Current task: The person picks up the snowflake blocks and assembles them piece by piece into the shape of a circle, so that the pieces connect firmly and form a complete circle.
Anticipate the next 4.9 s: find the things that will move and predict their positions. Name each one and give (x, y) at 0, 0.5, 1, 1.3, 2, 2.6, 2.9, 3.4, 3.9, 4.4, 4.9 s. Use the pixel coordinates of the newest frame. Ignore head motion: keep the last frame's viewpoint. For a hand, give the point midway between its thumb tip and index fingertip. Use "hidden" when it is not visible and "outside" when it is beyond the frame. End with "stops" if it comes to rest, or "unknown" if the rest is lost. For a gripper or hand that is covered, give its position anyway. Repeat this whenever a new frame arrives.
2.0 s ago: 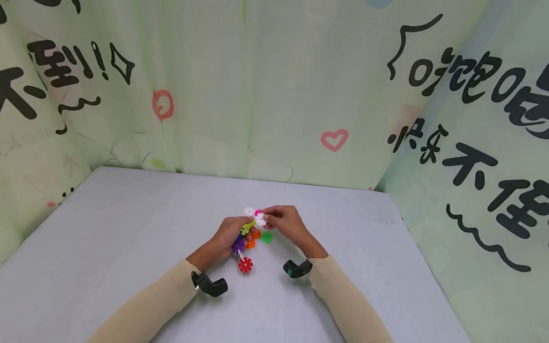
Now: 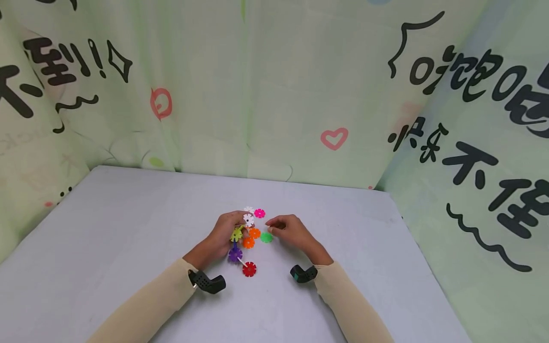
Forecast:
green snowflake block: (267, 237) (267, 237) (266, 237) (266, 237) (267, 234) (265, 225) (261, 224) (259, 223) (257, 225) (256, 225) (252, 223)

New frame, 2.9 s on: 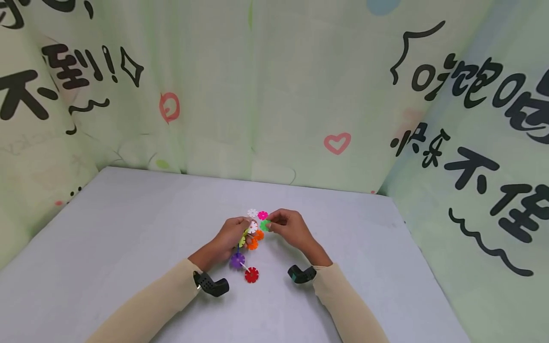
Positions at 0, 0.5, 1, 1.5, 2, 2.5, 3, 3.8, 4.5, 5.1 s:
white snowflake block: (253, 227) (253, 228) (252, 230) (252, 230) (248, 227) (240, 229) (240, 230) stops
green snowflake block: (265, 226) (263, 225) (261, 226) (259, 226) (255, 224) (247, 224) (247, 222) hidden hidden hidden
right hand: (274, 222) (273, 222) (272, 226) (271, 227) (273, 225) (275, 218) (276, 210) (272, 211) (270, 216) (275, 214)

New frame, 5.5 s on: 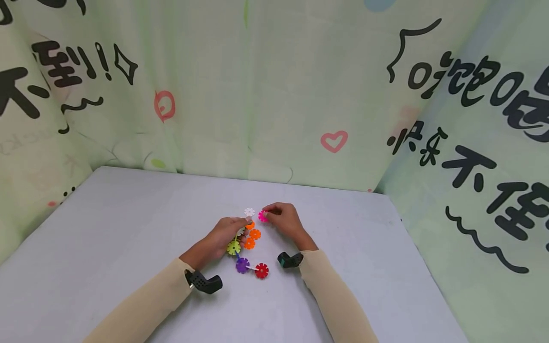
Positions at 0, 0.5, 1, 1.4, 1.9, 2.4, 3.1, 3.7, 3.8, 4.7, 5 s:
white snowflake block: (240, 232) (241, 232) (240, 231) (240, 231) (239, 229) (234, 233) (228, 236) (228, 238) (229, 238) (231, 241) (232, 242)
pink snowflake block: (263, 216) (259, 215) (254, 218) (253, 218) (252, 214) (245, 216) (238, 221) (238, 222) (239, 222) stops
left hand: (259, 221) (259, 221) (258, 220) (259, 220) (257, 216) (254, 220) stops
right hand: (272, 211) (269, 210) (264, 212) (263, 214) (262, 210) (266, 216) (263, 231) (263, 234) (264, 234) (266, 225) (267, 222)

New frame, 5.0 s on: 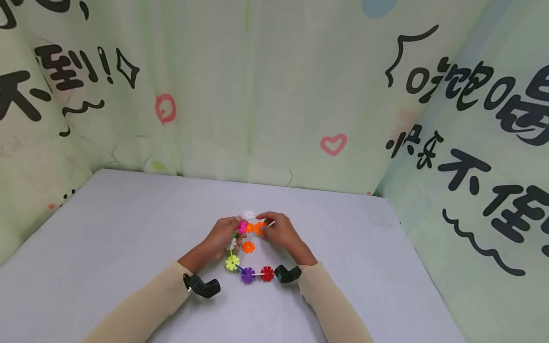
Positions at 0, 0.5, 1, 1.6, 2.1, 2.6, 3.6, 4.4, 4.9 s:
white snowflake block: (232, 244) (232, 245) (232, 246) (231, 246) (225, 245) (223, 247) (222, 251) (228, 251) (230, 252)
green snowflake block: (237, 234) (236, 235) (237, 236) (237, 237) (230, 236) (226, 237) (226, 243) (231, 243) (234, 244)
pink snowflake block: (243, 227) (242, 228) (243, 229) (243, 232) (236, 229) (231, 229) (231, 235) (236, 235) (239, 236)
orange snowflake block: (260, 228) (257, 227) (253, 226) (250, 226) (239, 223) (237, 223) (237, 226) (242, 228) (246, 228)

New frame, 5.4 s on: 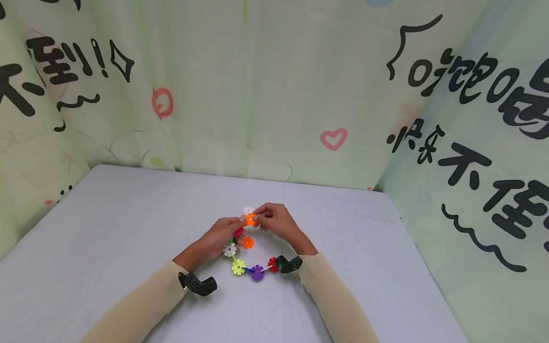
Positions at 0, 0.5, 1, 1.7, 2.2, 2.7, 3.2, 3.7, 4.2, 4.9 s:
white snowflake block: (230, 250) (230, 251) (228, 249) (221, 254) stops
green snowflake block: (234, 241) (235, 242) (230, 240) (221, 244) stops
pink snowflake block: (238, 232) (239, 234) (236, 232) (226, 234) stops
orange snowflake block: (250, 219) (250, 222) (247, 220) (235, 221) stops
white snowflake block: (248, 210) (248, 210) (248, 210) (248, 210) (248, 210) (248, 210) (248, 209) (249, 211) (253, 215) (256, 221)
left hand: (255, 222) (255, 224) (253, 220) (245, 216) (245, 215) (244, 214) (240, 214) (242, 214) stops
right hand: (263, 215) (260, 219) (263, 214) (267, 207) (264, 207) (261, 202) (256, 206) (254, 211) (261, 211) (264, 218)

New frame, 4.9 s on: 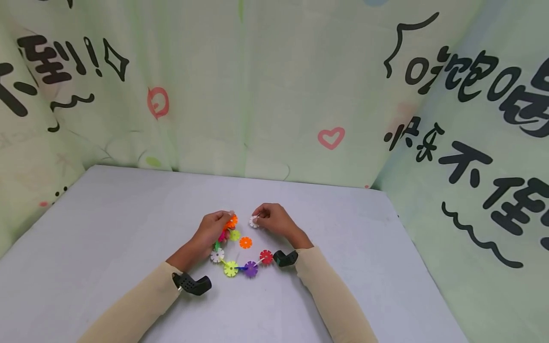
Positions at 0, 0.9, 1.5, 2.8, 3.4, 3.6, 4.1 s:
white snowflake block: (217, 254) (220, 259) (226, 259) stops
white snowflake block: (254, 221) (250, 220) (246, 218) (241, 223) stops
right hand: (262, 218) (258, 215) (252, 216) (250, 222) stops

